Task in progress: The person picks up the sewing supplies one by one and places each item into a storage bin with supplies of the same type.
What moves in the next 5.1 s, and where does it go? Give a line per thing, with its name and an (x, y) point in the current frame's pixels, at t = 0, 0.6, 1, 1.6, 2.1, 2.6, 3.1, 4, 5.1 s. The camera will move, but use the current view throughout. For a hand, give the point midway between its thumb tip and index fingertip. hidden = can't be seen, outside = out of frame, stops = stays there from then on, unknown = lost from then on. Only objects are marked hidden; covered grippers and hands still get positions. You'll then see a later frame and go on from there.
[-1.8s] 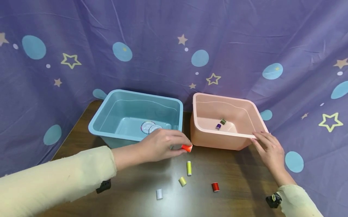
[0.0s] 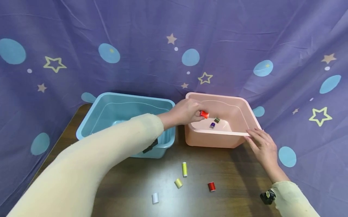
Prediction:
neon orange thread spool: (204, 115) (208, 109) (212, 109) (213, 112) (197, 127) stops
left hand: (201, 116) (205, 110) (208, 110) (208, 113) (205, 116) (207, 116) (206, 118) (188, 128) (169, 157)

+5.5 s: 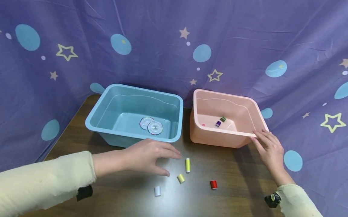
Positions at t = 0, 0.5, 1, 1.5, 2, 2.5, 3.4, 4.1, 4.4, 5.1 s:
white thread spool: (158, 191) (158, 191) (158, 191) (158, 191) (158, 190) (158, 190) (166, 179) (182, 170) (191, 165) (212, 147)
left hand: (171, 167) (166, 180) (160, 185) (156, 189) (155, 190) (154, 192) (163, 179) (179, 170) (188, 167) (208, 149)

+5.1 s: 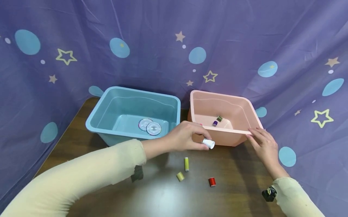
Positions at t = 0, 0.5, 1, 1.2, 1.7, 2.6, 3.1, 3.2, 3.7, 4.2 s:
white thread spool: (209, 143) (215, 128) (219, 115) (219, 111) (219, 105) (228, 110) (222, 120) hidden hidden hidden
left hand: (206, 145) (212, 130) (215, 116) (216, 112) (216, 106) (225, 111) (224, 114) (224, 113) (225, 113) (223, 118)

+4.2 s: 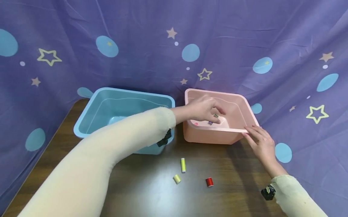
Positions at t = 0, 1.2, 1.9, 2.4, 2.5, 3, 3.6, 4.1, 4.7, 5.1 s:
short pale yellow thread spool: (177, 179) (177, 179) (177, 179) (177, 178) (177, 178) (176, 178) (182, 176) (188, 170) (196, 155) (205, 141)
left hand: (219, 118) (195, 158) (180, 174) (176, 178) (176, 179) (174, 180) (180, 178) (186, 172) (194, 158) (202, 144)

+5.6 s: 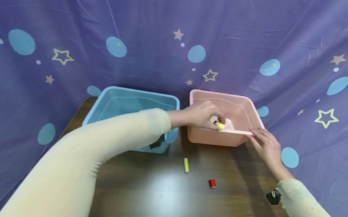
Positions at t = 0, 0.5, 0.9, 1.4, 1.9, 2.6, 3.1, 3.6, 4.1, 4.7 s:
short pale yellow thread spool: (220, 125) (231, 112) (234, 105) (233, 106) (232, 109) (228, 113) hidden hidden hidden hidden
left hand: (217, 128) (227, 114) (230, 107) (230, 108) (228, 111) (224, 115) (224, 115) (222, 114) (219, 115) (213, 117)

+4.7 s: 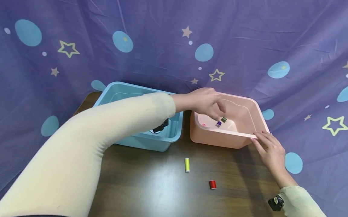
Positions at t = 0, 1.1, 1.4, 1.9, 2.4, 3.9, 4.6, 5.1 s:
long neon yellow thread spool: (187, 165) (187, 165) (187, 165) (187, 165) hidden (187, 164) (189, 164) (198, 165)
left hand: (219, 117) (212, 142) (207, 148) (202, 157) (200, 166) (187, 166) (186, 166) (196, 167)

